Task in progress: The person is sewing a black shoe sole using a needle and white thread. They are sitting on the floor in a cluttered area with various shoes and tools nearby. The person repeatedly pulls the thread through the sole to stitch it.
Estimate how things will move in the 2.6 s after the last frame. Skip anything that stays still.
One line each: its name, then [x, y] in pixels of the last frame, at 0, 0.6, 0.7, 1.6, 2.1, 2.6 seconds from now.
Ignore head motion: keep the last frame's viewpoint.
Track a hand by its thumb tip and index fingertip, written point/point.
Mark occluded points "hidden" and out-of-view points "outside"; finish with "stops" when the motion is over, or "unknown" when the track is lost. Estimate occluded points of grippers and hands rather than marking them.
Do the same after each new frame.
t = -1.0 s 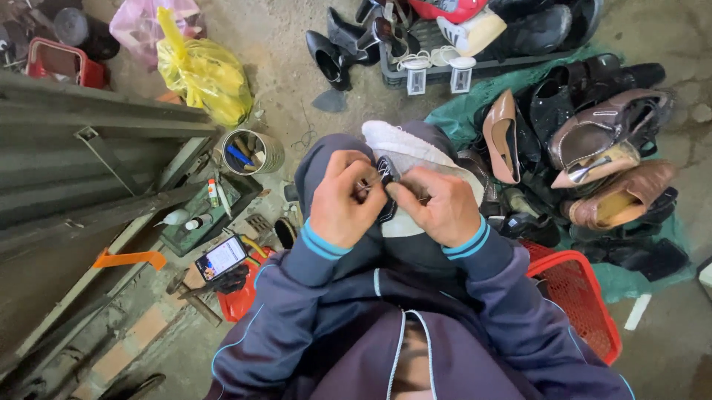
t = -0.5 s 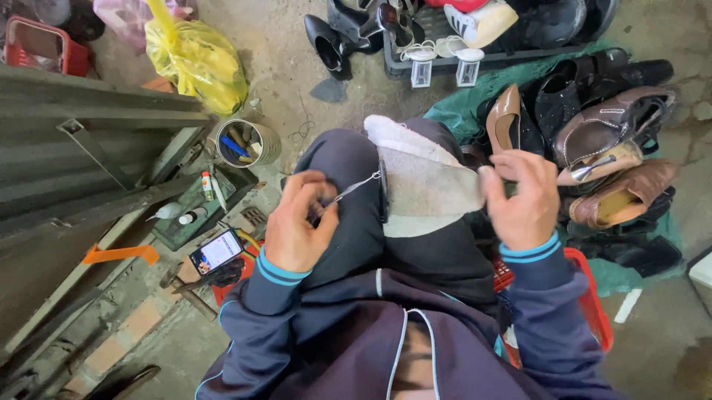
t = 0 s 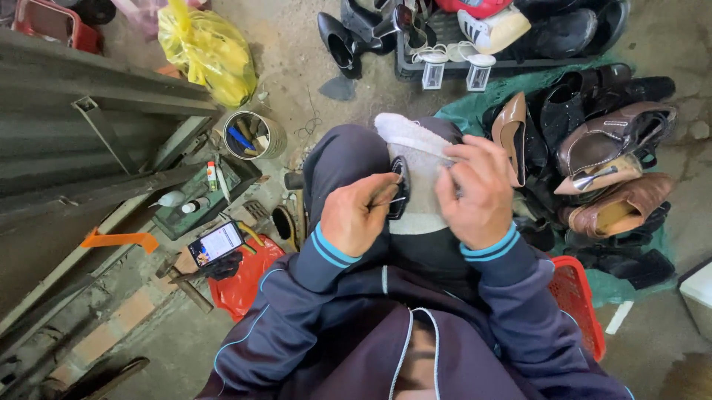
black shoe sole with white stitching: [398, 187] [412, 184] [411, 185] [437, 203] [442, 200] [435, 202]
metal hooked sewing needle (awl): [392, 201] [408, 209] [409, 209] [432, 191] [444, 187] [440, 184]
left hand: [387, 193]/[395, 176] [406, 199]/[414, 181] [407, 198]/[416, 179] [408, 212]/[423, 187] [424, 210]/[442, 190] [413, 210]/[435, 185]
right hand: [446, 163]/[453, 183] [423, 199]/[436, 186] [422, 199]/[438, 197] [455, 185]/[466, 197] [453, 185]/[465, 200] [452, 187]/[470, 206]

